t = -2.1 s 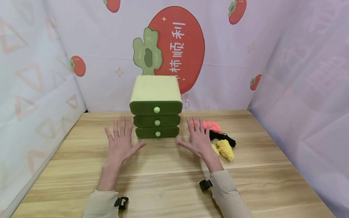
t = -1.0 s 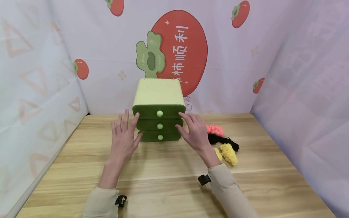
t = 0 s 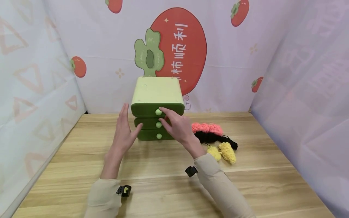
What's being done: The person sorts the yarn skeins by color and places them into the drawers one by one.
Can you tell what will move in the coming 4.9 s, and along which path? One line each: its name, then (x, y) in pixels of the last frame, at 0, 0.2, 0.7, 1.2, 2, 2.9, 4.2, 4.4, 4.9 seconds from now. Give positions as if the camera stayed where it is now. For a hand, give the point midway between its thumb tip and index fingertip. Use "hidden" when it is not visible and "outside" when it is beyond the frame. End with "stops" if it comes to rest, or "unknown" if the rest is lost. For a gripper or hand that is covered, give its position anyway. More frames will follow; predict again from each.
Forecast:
green top drawer with round knob: (158, 110) (158, 110) (158, 110) (158, 111) (158, 115) (158, 118) stops
right hand: (159, 115) (157, 113) (156, 113) (156, 113) (156, 119) (156, 124) (171, 118) (178, 113) (192, 107)

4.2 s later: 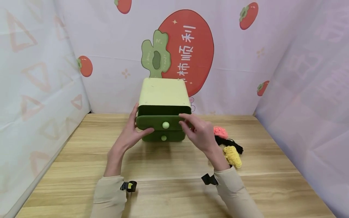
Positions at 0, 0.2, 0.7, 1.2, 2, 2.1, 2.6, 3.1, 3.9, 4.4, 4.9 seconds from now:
long coral pink yarn skein: (204, 130) (204, 130) (204, 130) (204, 130) (204, 130) (204, 130) (202, 130) (202, 130) (202, 128) (201, 119) (201, 112)
right hand: (179, 121) (186, 116) (199, 110) (199, 116) (199, 126) (199, 126) (201, 128) (201, 130) (201, 126) (201, 118) (201, 111)

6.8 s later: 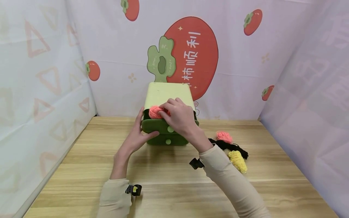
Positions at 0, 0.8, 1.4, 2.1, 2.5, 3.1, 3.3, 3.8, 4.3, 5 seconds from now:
right hand: (159, 111) (165, 112) (180, 110) (198, 112) (204, 117) (216, 125) (220, 129) (223, 135) (223, 137) (225, 133)

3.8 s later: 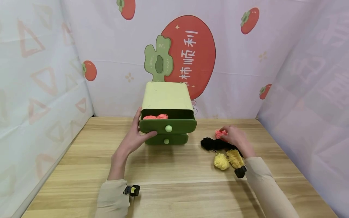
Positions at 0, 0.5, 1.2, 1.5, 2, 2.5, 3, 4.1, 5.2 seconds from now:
small coral pink yarn skein: (221, 134) (222, 135) (223, 132) (222, 129) (218, 125) (213, 118) (208, 114) (179, 110) (177, 110)
right hand: (221, 134) (221, 136) (224, 132) (222, 130) (219, 125) (216, 118) (211, 115) (181, 112) (179, 110)

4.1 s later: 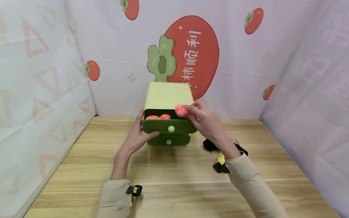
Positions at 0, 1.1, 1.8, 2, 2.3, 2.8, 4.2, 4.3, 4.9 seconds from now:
right hand: (184, 113) (182, 111) (182, 115) (183, 115) (182, 117) (171, 131) (169, 127) (169, 127) (172, 124)

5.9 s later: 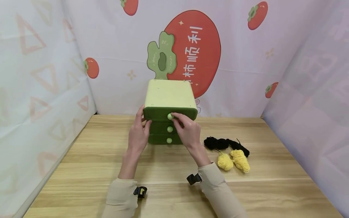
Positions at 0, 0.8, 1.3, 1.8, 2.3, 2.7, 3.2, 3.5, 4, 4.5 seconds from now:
green middle drawer with round knob: (170, 128) (170, 128) (170, 128) (170, 128) (170, 129) (170, 130) (170, 133) (171, 134) stops
right hand: (172, 117) (170, 128) (169, 132) (169, 131) (169, 131) (170, 134) (171, 137) (171, 140) stops

